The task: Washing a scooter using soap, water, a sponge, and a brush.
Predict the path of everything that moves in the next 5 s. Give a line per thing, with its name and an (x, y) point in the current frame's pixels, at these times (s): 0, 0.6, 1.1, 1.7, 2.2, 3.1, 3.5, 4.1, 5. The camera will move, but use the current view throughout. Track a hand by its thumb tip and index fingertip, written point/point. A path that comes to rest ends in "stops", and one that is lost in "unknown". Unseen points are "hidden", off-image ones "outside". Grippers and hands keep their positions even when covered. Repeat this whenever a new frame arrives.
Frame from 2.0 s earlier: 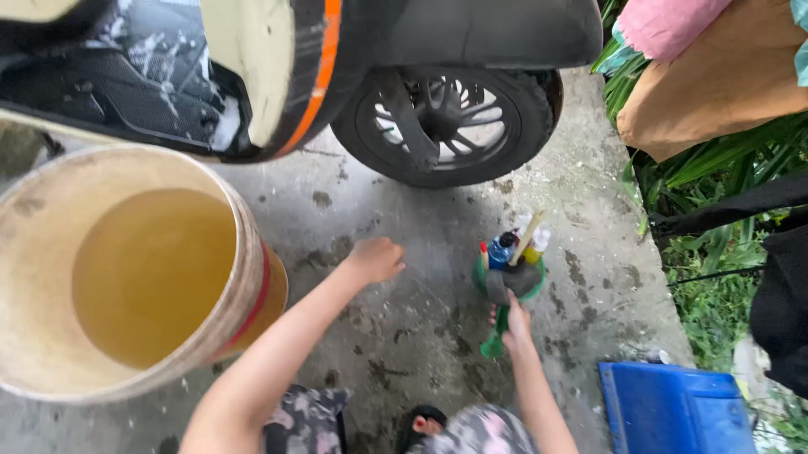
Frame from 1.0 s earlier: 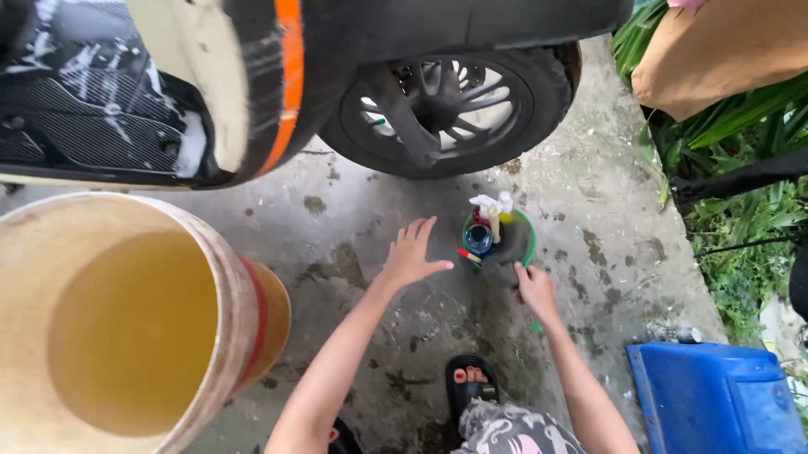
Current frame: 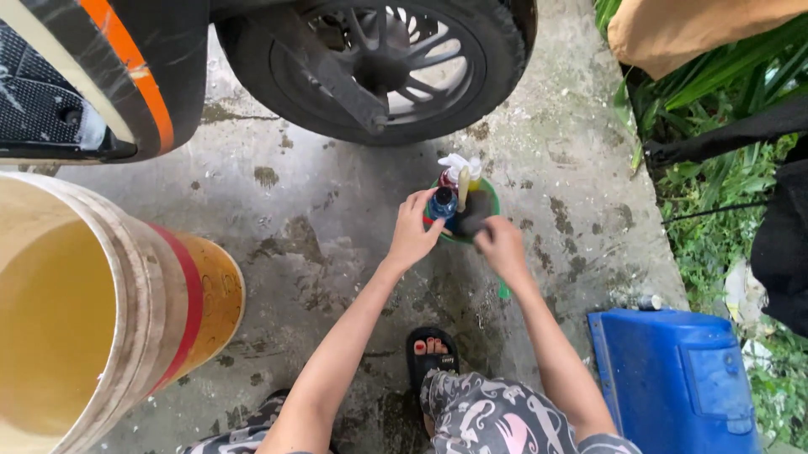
green plastic water dipper: (467, 211) (451, 215) stops
blue bottle with black cap: (441, 204) (407, 222) (407, 222) (407, 222) (407, 222) (407, 222) (407, 222) (348, 156) (373, 172)
red spray bottle with white trigger: (452, 178) (452, 178) (452, 178) (452, 178) (452, 178) (424, 194) (409, 186) (368, 199) (367, 194)
long-handled scrub brush: (463, 189) (463, 189) (463, 189) (496, 214) (552, 220) (496, 182) stops
small wooden paintbrush with red tip: (437, 227) (425, 238) (425, 238) (425, 238) (436, 238) (372, 218) (347, 210) (318, 209) (318, 209)
flat gray sponge: (472, 222) (378, 287) stops
round black sponge: (478, 206) (468, 226) (383, 233) (325, 225) stops
left hand: (444, 220)/(434, 187) (395, 211)/(393, 214) (360, 312)/(352, 310) (373, 289)/(374, 285) (404, 208)/(387, 201) (370, 188)/(372, 174) (347, 200)/(342, 187) (390, 210)/(385, 193) (388, 201)/(378, 184)
right hand: (473, 238)/(478, 222) (480, 220)/(475, 205) (433, 248)/(435, 224) (502, 209)/(499, 208) (561, 200)/(562, 204) (439, 173)/(450, 173) (435, 175)/(444, 168) (388, 165)/(392, 156) (399, 187)/(399, 166)

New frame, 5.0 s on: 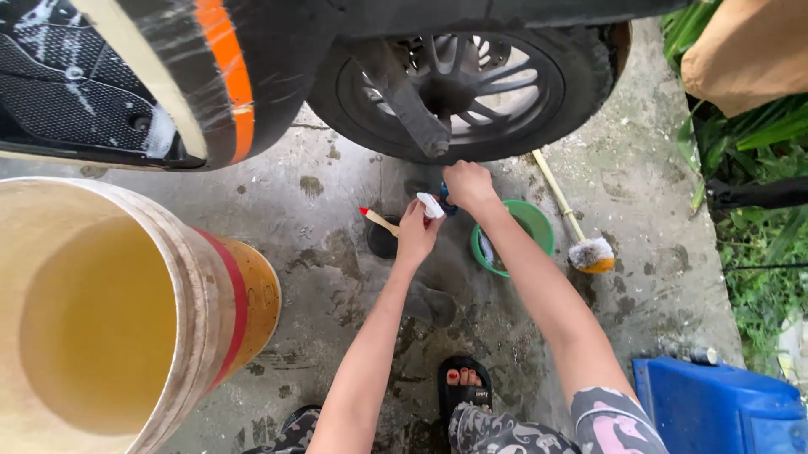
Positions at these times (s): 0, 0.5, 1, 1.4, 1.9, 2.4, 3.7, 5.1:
green plastic water dipper: (516, 236) (516, 236) (516, 236) (516, 236) (559, 247) (596, 154) (595, 253) (142, 286)
blue bottle with black cap: (447, 193) (477, 189) stops
red spray bottle with white trigger: (428, 211) (432, 216) (431, 217) (431, 210) (449, 213) stops
small yellow bottle with white cap: (490, 252) (506, 235) (493, 216) (470, 217) stops
left hand: (442, 217)/(434, 198) (444, 220)/(435, 199) (443, 227)/(416, 191) (436, 212)/(409, 185) (421, 179)/(413, 162) (411, 178)/(408, 163) (388, 174)/(379, 163) (413, 209)/(407, 191)
right hand: (452, 203)/(455, 181) (492, 222)/(508, 221) (494, 196)/(496, 192) (470, 227)/(490, 197) (556, 277)/(555, 285) (586, 202)/(592, 186) (599, 255)/(602, 254) (244, 278)/(239, 275)

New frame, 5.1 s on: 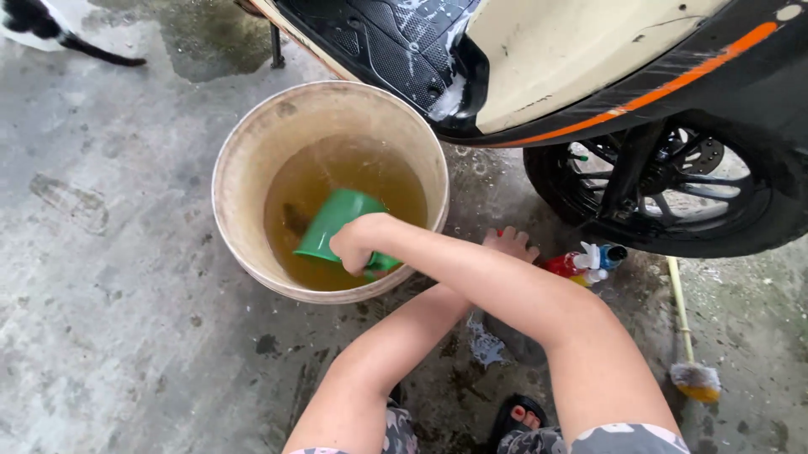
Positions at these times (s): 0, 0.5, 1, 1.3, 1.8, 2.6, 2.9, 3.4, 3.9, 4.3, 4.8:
green plastic water dipper: (338, 227) (398, 123) (663, 328) (651, 242) (669, 322) outside outside outside outside (667, 318) (359, 201)
left hand: (529, 273)/(527, 256) (533, 261)/(545, 235) (525, 266)/(533, 245) (527, 217)/(534, 207) (515, 193)/(515, 157) (647, 223)/(681, 191) outside outside unknown
right hand: (374, 260)/(369, 255) (452, 204)/(435, 190) (701, 387)/(691, 366) (668, 302)/(657, 293) (704, 362)/(698, 361) outside outside outside outside outside/(687, 426) (402, 245)/(404, 247)

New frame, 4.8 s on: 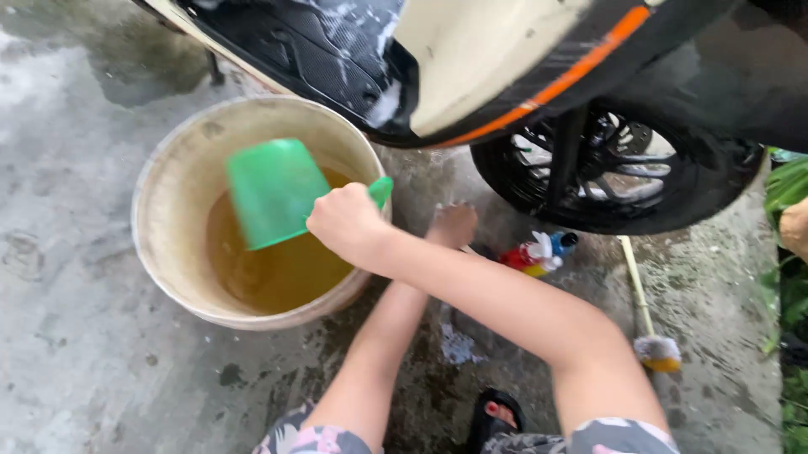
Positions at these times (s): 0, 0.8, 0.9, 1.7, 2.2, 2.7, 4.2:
green plastic water dipper: (278, 192) (269, 175) (329, 178) (571, 163) (547, 276) (459, 288) (472, 263)
left hand: (449, 216)/(451, 211) (471, 211)/(477, 196) (469, 209)/(475, 193) (480, 164)/(481, 136) (420, 184)/(418, 165) (391, 177)/(399, 172) (375, 173)/(376, 170)
right hand: (331, 225)/(335, 226) (388, 235)/(390, 201) (470, 265)/(469, 221) (644, 210)/(655, 189) (600, 297)/(605, 279) (515, 327)/(511, 309) (519, 267)/(519, 247)

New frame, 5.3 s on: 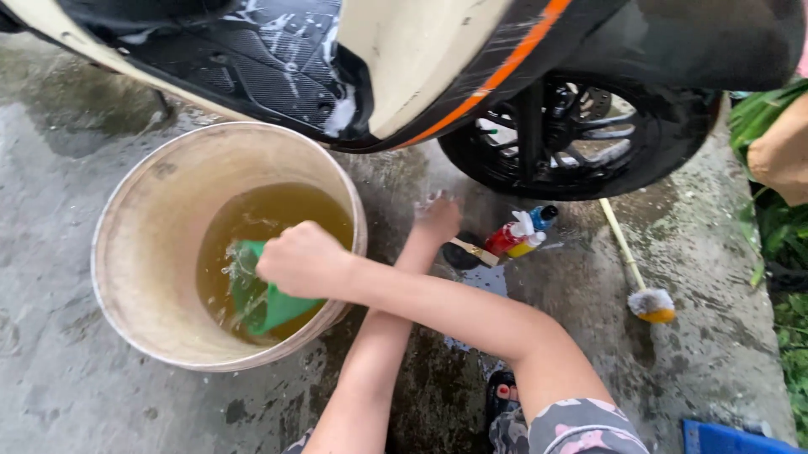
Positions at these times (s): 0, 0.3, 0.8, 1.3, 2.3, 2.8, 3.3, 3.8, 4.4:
green plastic water dipper: (271, 293) (241, 229) (630, 272) (699, 208) (685, 230) (601, 283) stops
small wooden paintbrush with red tip: (471, 248) (471, 248) (471, 248) (471, 248) (471, 248) (471, 248) (471, 248) (459, 252) (451, 261)
round black sponge: (462, 251) (462, 251) (462, 251) (462, 251) (462, 251) (462, 251) (462, 251) (462, 251) (444, 208)
left hand: (455, 215)/(458, 201) (459, 212)/(457, 199) (491, 203)/(499, 185) (556, 155)/(589, 124) (560, 131)/(608, 91) (455, 161)/(465, 158) (435, 212)/(442, 209) (423, 257)/(438, 243) (421, 217)/(414, 213)
right hand: (287, 277)/(293, 277) (321, 248)/(322, 224) (700, 365)/(722, 325) (750, 267)/(769, 248) (711, 298)/(731, 289) (595, 336)/(619, 335) (527, 260)/(526, 239) (525, 232)/(523, 209) (515, 225)/(522, 213)

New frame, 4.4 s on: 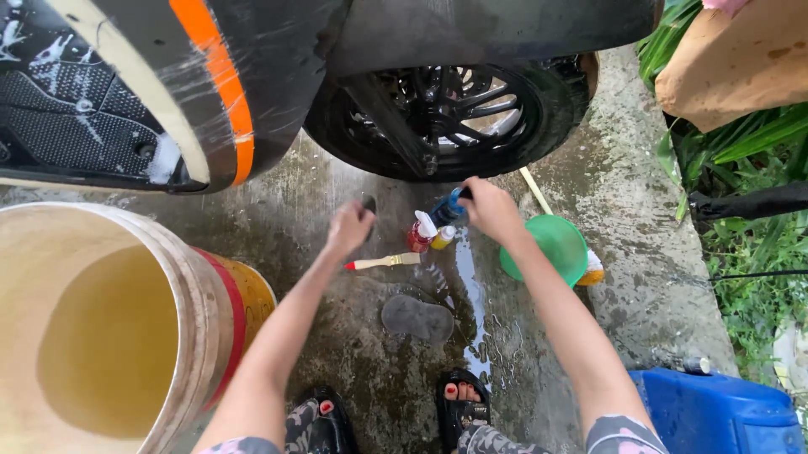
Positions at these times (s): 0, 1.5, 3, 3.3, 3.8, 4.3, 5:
blue bottle with black cap: (451, 206) (443, 206) (509, 179) (504, 183) (483, 212) (486, 218) (488, 229)
round black sponge: (366, 211) (416, 202) (429, 177) (427, 179) (430, 184) (441, 191) (454, 200)
left hand: (369, 213)/(362, 210) (442, 227)/(424, 196) (411, 154)/(425, 152) (416, 157)/(427, 154) (435, 171)/(422, 155) (430, 168)/(435, 164) (436, 153)/(442, 173)
right hand: (460, 203)/(464, 189) (478, 185)/(471, 160) (493, 192)/(477, 150) (485, 195)/(480, 151) (466, 213)/(497, 186) (472, 217)/(510, 187) (493, 192)/(500, 170)

